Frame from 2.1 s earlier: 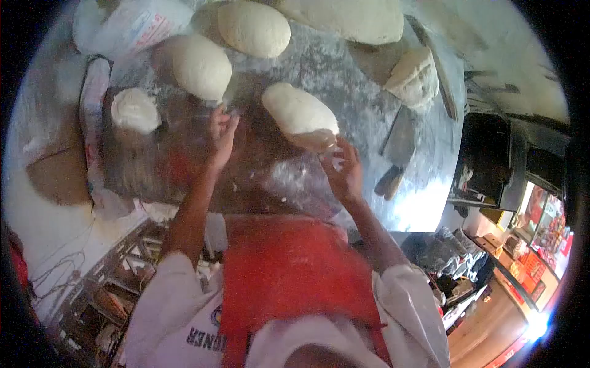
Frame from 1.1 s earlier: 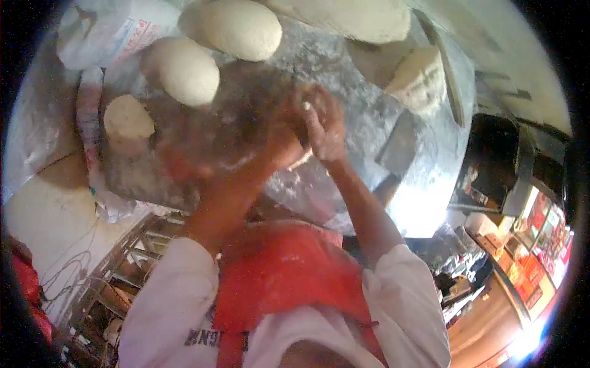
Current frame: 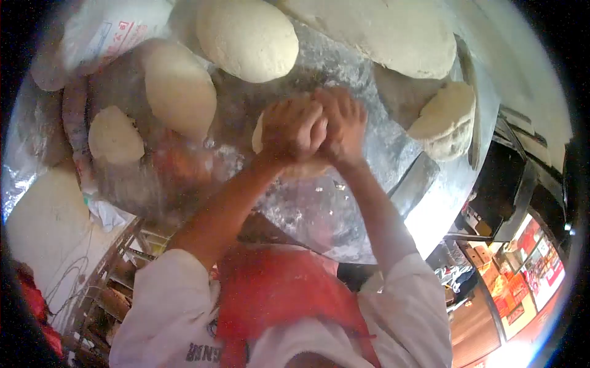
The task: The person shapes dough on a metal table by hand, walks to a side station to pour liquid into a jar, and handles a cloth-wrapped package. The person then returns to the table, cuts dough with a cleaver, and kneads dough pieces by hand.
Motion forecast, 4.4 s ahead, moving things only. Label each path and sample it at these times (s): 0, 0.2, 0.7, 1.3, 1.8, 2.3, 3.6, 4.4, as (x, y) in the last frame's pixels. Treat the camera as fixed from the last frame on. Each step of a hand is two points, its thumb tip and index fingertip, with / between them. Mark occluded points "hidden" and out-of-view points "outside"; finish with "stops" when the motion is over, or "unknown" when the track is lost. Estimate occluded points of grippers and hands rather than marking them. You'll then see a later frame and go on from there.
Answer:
oval piece of dough: (297, 145) (301, 130) (282, 152) (293, 182) (289, 127) (274, 157) (268, 230) (325, 202)
left hand: (322, 118)/(321, 105) (326, 92)/(313, 74) (303, 160)/(305, 137) (305, 159)/(299, 130) (304, 94)/(305, 78) (307, 178)/(300, 150) (269, 234)/(258, 220) (322, 220)/(337, 200)
right hand: (317, 114)/(323, 87) (318, 98)/(329, 72) (299, 162)/(306, 139) (291, 189)/(303, 158) (307, 106)/(312, 80) (298, 175)/(305, 147) (280, 245)/(273, 232) (316, 221)/(349, 194)

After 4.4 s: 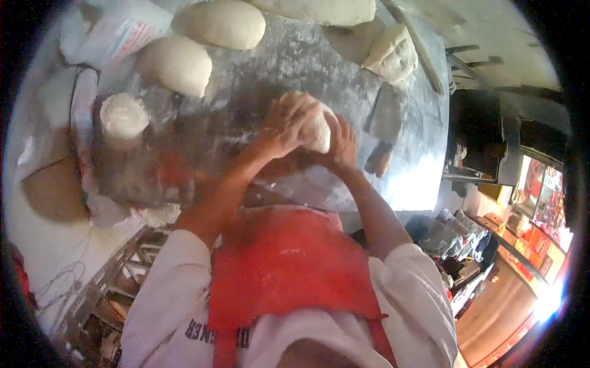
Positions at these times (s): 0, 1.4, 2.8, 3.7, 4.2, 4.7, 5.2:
oval piece of dough: (310, 124) (186, 121) (197, 120) stops
left hand: (312, 143)/(317, 112) (179, 130)/(174, 118) (154, 85)/(220, 84) (229, 85)/(241, 81) (223, 83)/(255, 96) (285, 188)/(288, 191) (346, 252)/(341, 244)
right hand: (307, 152)/(328, 114) (174, 153)/(186, 120) (167, 160)/(191, 130) (266, 173)/(295, 120) (317, 209)/(286, 169) (327, 267)/(312, 253) (351, 296)/(345, 289)

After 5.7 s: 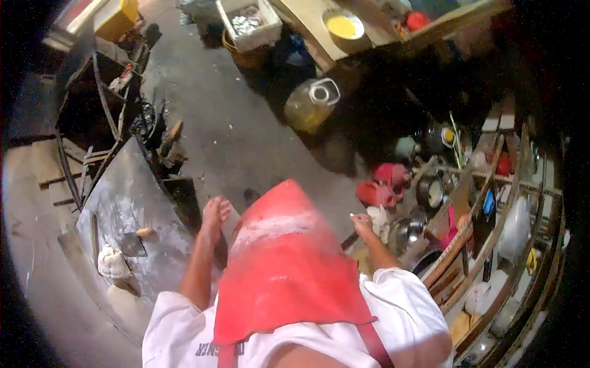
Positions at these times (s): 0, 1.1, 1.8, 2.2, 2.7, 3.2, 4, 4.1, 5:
left hand: (217, 197)/(220, 197) (289, 87)/(287, 92) outside outside outside outside (358, 4)/outside (359, 7)/outside (373, 1)/outside
right hand: (348, 215)/(351, 219) (378, 118)/(377, 121) (389, 42)/(387, 43) (402, 72)/(400, 75) (385, 29)/(383, 28) outside outside outside outside

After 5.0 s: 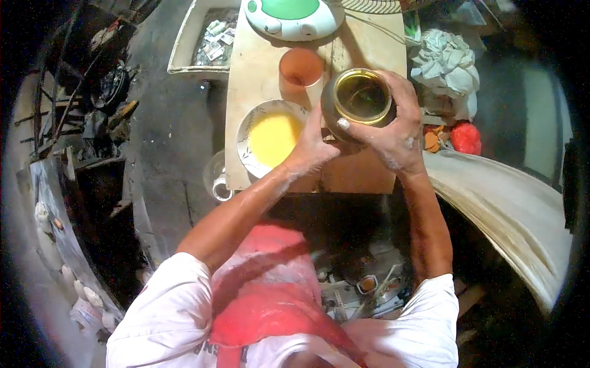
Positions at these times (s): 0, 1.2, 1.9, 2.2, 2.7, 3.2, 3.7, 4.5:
amber jar with yellow band: (359, 105) (345, 108) (347, 107) (344, 104) (345, 100) stops
left hand: (358, 150)/(337, 93) (355, 148)/(342, 115) (360, 148)/(343, 113) (358, 146)/(342, 107) stops
right hand: (346, 120)/(371, 80) (327, 109)/(351, 70) (327, 105)/(349, 71) (322, 103)/(346, 67) (322, 100)/(344, 63) (321, 99)/(342, 62) stops

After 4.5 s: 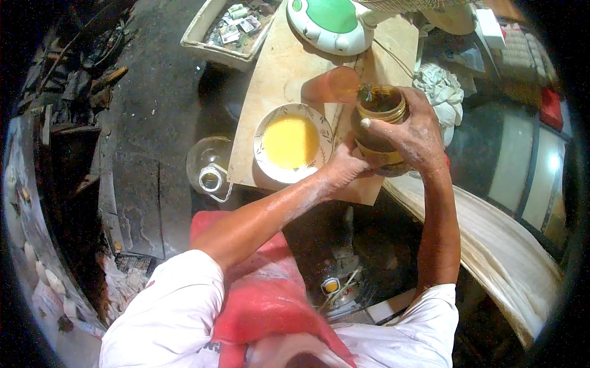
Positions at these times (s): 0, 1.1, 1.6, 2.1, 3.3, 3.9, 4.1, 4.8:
amber jar with yellow band: (382, 126) (379, 122) (388, 140) (378, 171) stops
left hand: (384, 162)/(367, 127) (381, 159)/(366, 128) (369, 167)/(354, 113) (299, 227)/(304, 211) (250, 239)/(268, 230) (306, 203)/(329, 201) stops
right hand: (371, 122)/(389, 96) (367, 118)/(386, 93) (381, 154)/(411, 126) (369, 176)/(398, 173) (280, 261)/(284, 256) (288, 190)/(296, 184) (288, 180)/(295, 175) (300, 174)/(306, 171)

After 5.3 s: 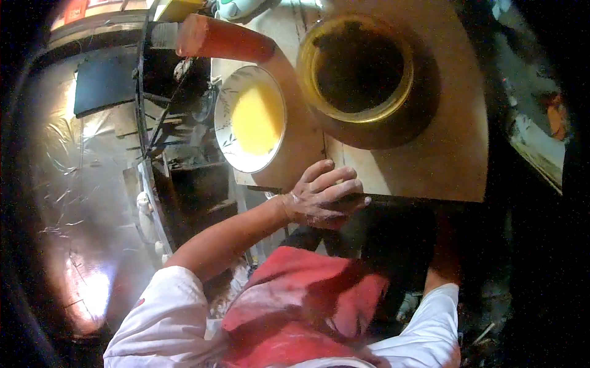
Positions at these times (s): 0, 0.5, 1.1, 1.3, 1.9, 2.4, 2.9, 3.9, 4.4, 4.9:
cloth-covered kettle with black handle: hidden (432, 262) outside outside hidden hidden hidden hidden hidden hidden
left hand: (343, 212)/(366, 203) (343, 216)/(361, 212) outside outside unknown
right hand: (440, 176)/(449, 172) (441, 278)/(455, 270) unknown

